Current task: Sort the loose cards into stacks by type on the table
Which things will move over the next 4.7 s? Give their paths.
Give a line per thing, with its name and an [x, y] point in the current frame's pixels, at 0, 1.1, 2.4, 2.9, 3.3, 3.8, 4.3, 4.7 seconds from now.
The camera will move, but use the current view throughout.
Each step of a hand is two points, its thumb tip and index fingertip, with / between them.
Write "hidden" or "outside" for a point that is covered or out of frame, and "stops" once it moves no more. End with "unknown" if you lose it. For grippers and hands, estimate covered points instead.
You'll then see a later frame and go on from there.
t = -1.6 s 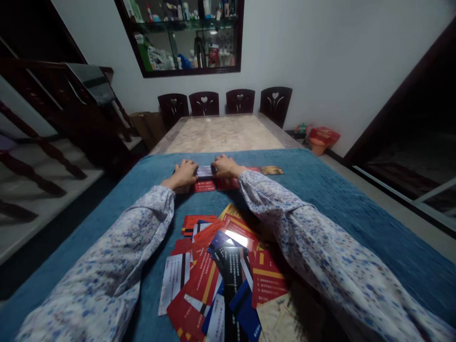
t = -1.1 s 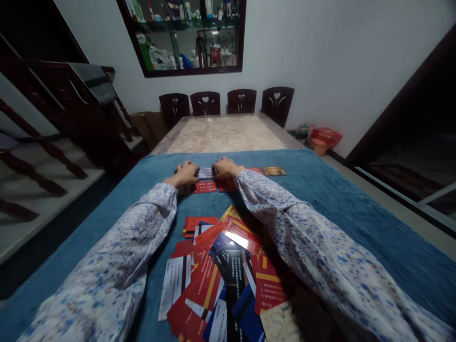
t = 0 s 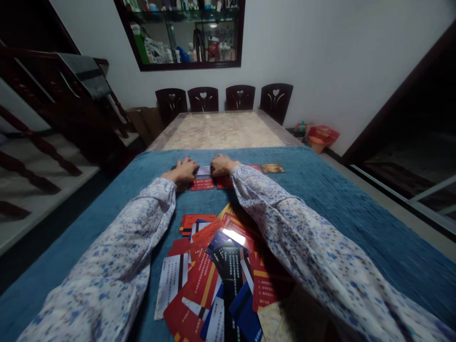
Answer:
pale lavender card: hidden hidden [341, 239] [341, 239] [341, 239] [341, 239] [334, 228] [326, 224]
left hand: [193, 177]/[199, 174] [193, 175]/[201, 168] [257, 192]/[259, 195] [291, 214]/[292, 211] [316, 234]/[318, 234] [321, 242]/[316, 241] [312, 229]/[297, 225] [301, 224]/[291, 220]
right hand: [215, 174]/[213, 171] [218, 171]/[216, 164] [292, 192]/[286, 194] [316, 204]/[310, 206] [319, 210]/[310, 210] [318, 217]/[303, 214] [314, 219]/[304, 215] [309, 220]/[297, 211]

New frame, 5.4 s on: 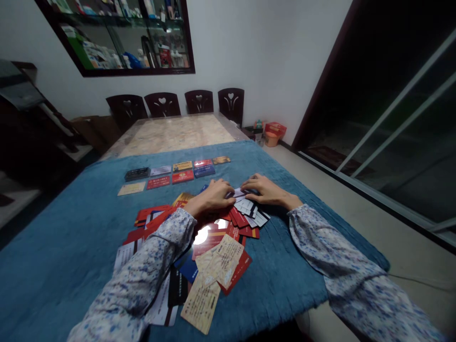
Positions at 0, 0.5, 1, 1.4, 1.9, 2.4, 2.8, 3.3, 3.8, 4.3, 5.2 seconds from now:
pale lavender card: [239, 192] [238, 193] [237, 192] [235, 189] [234, 185] [233, 183] [233, 181] [232, 181] [231, 179] [231, 179] [219, 181]
left hand: [234, 199]/[233, 200] [233, 199]/[231, 202] [231, 195]/[231, 199] [228, 189]/[228, 196] [222, 184]/[227, 189] [221, 183]/[228, 180] [220, 186]/[226, 179] [220, 186]/[226, 179] [219, 186]/[225, 174] [221, 188]/[225, 176] [211, 190]/[215, 180]
right hand: [245, 197]/[239, 194] [243, 195]/[238, 194] [243, 194]/[238, 193] [242, 188]/[240, 189] [246, 182]/[238, 179] [245, 182]/[239, 179] [244, 184]/[237, 177] [244, 185]/[235, 175] [241, 184]/[235, 171] [241, 186]/[235, 172] [231, 189]/[227, 178]

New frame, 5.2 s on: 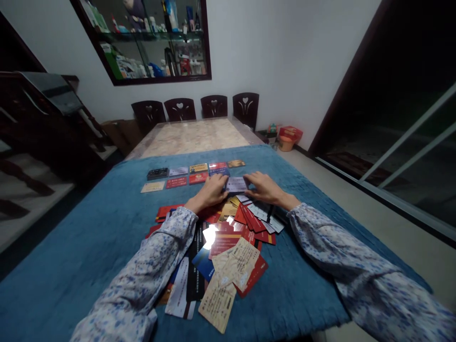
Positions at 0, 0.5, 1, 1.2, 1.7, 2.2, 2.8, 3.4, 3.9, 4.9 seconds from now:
pale lavender card: [236, 183] [219, 184] [202, 184] [196, 183] [185, 179] [178, 174] stops
left hand: [226, 192]/[229, 182] [211, 193]/[215, 181] [196, 192]/[199, 183] [191, 192]/[194, 181] [180, 190]/[185, 180] [176, 185]/[179, 176] [172, 179]/[176, 174] [172, 179]/[177, 177] [173, 180]/[177, 176] [169, 180]/[176, 175]
right hand: [245, 191]/[242, 181] [232, 191]/[228, 182] [216, 190]/[213, 182] [211, 190]/[208, 182] [200, 186]/[198, 181] [192, 183]/[193, 177] [189, 177]/[188, 171] [189, 177]/[189, 174] [189, 177]/[190, 174] [189, 178]/[188, 169]

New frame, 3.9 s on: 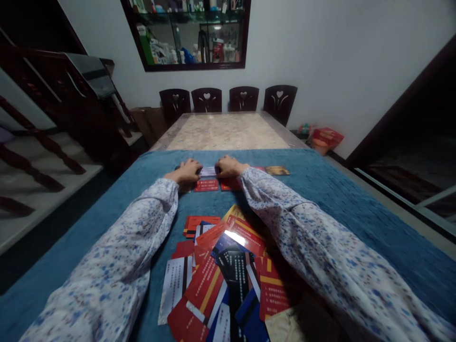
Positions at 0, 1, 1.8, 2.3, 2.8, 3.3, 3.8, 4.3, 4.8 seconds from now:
left hand: [198, 177]/[202, 174] [195, 178]/[202, 173] [214, 181]/[218, 174] [228, 190]/[232, 186] [240, 202]/[244, 199] [260, 213]/[263, 207] [282, 221]/[285, 214] [292, 227]/[285, 221] [295, 227]/[285, 223]
right hand: [217, 177]/[217, 173] [217, 178]/[216, 167] [232, 175]/[230, 172] [251, 182]/[248, 183] [270, 195]/[266, 195] [292, 207]/[287, 209] [305, 212]/[299, 209] [305, 219]/[297, 211] [306, 224]/[297, 215]

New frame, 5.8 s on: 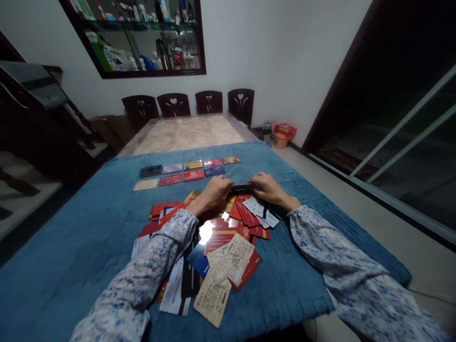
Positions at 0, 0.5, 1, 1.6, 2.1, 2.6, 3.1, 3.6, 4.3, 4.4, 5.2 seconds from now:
pale lavender card: [242, 186] [241, 184] [241, 183] [240, 183] [239, 181] [237, 181] [236, 181] [234, 181] [223, 184] [221, 184] [194, 181]
left hand: [229, 188]/[230, 194] [225, 186]/[233, 184] [227, 186]/[233, 180] [224, 191]/[233, 180] [223, 189]/[231, 179] [225, 189]/[230, 178] [225, 190]/[228, 176] [224, 190]/[226, 178] [213, 193]/[214, 185] [210, 193]/[212, 184] [181, 190]/[184, 181]
right hand: [251, 188]/[244, 187] [249, 186]/[243, 181] [247, 184]/[244, 177] [249, 187]/[245, 178] [248, 188]/[244, 176] [246, 188]/[242, 175] [245, 187]/[241, 174] [243, 189]/[239, 176] [233, 191]/[229, 180] [230, 191]/[226, 180] [201, 187]/[200, 179]

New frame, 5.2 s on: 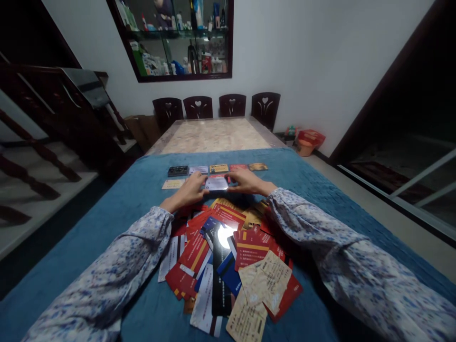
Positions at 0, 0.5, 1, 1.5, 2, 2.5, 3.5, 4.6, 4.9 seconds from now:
pale lavender card: [217, 183] [204, 175] [200, 172] stops
left hand: [206, 191]/[209, 183] [195, 186]/[197, 180] [192, 181]/[194, 174] [191, 178]/[193, 172] [191, 177]/[194, 174] [191, 177]/[195, 173] [188, 178]/[196, 173] [202, 182]/[206, 176] [209, 188]/[213, 181]
right hand: [226, 191]/[226, 182] [215, 185]/[214, 178] [209, 179]/[209, 172] [206, 176]/[206, 169] [207, 176]/[207, 172] [208, 176]/[207, 171] [208, 179]/[206, 170] [229, 176]/[225, 175] [238, 181]/[236, 181]

